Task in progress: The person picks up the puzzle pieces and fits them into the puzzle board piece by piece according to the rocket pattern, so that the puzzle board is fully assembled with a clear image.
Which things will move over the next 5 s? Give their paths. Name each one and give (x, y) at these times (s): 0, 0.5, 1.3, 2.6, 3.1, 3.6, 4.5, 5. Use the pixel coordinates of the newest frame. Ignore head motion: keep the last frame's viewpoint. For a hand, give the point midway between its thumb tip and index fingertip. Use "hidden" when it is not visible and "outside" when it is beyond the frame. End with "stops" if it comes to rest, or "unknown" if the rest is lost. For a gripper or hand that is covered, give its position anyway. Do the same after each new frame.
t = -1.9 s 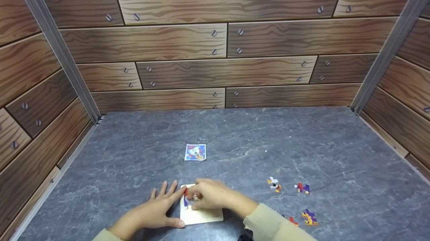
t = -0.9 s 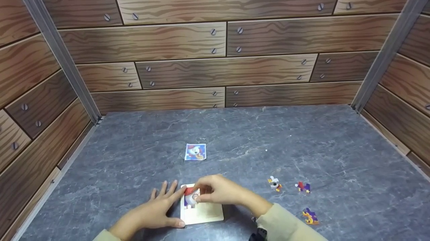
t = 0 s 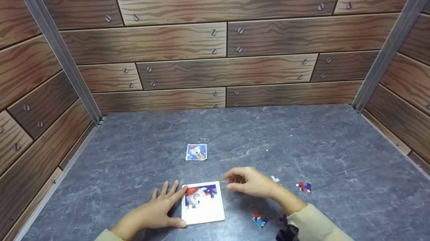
white puzzle piece with black nose and orange eye: (275, 180) (275, 180) (275, 180) (275, 183) (273, 179) (259, 175) (218, 189) (204, 200)
right hand: (231, 185) (250, 179) (277, 176) (283, 185) (280, 182) (267, 179) (228, 191) (217, 201)

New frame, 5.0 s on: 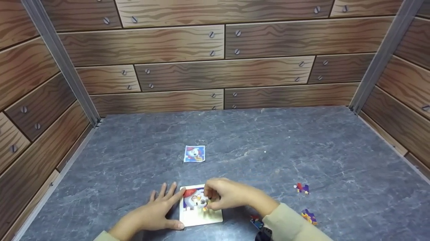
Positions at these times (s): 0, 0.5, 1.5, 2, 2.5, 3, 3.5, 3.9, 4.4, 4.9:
right hand: (215, 203) (213, 205) (207, 204) (216, 197) (230, 190) (250, 184) (269, 180) (286, 179) (303, 184) (308, 192)

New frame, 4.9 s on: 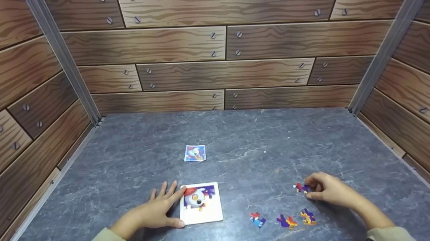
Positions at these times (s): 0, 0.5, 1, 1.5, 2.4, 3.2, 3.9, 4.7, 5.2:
red and purple puzzle piece with white tab: (302, 188) (301, 188) (301, 188) (300, 186) (281, 186) (255, 192) (230, 197) (212, 200) (210, 200)
right hand: (307, 192) (308, 193) (308, 192) (308, 190) (289, 191) (264, 195) (241, 200) (225, 202) (220, 201)

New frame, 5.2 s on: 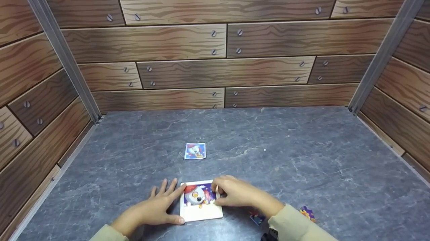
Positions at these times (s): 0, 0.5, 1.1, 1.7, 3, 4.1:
right hand: (220, 199) (216, 199) (215, 201) (225, 197) (263, 216) (263, 213)

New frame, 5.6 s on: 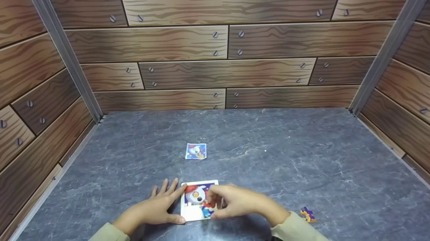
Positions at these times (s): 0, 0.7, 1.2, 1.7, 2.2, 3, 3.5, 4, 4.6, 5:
red and light blue puzzle piece: (208, 210) (191, 212) stops
right hand: (218, 211) (202, 212) (200, 213) (198, 210) (198, 210) (220, 203) (245, 199) (267, 199) (290, 210) (293, 219)

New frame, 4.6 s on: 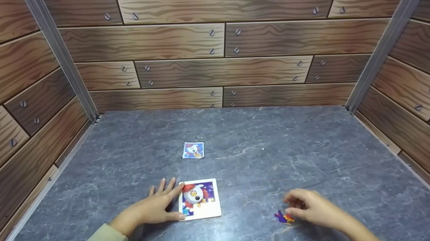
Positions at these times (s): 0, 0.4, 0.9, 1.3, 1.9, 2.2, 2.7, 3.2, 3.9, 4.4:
purple puzzle piece with red-orange flame: (284, 217) (284, 217) (284, 217) (284, 215) (271, 209) (259, 205) (239, 201) (215, 200) (199, 208) (197, 209)
right hand: (288, 208) (291, 217) (291, 219) (291, 217) (277, 211) (266, 208) (247, 204) (225, 203) (213, 209) (210, 209)

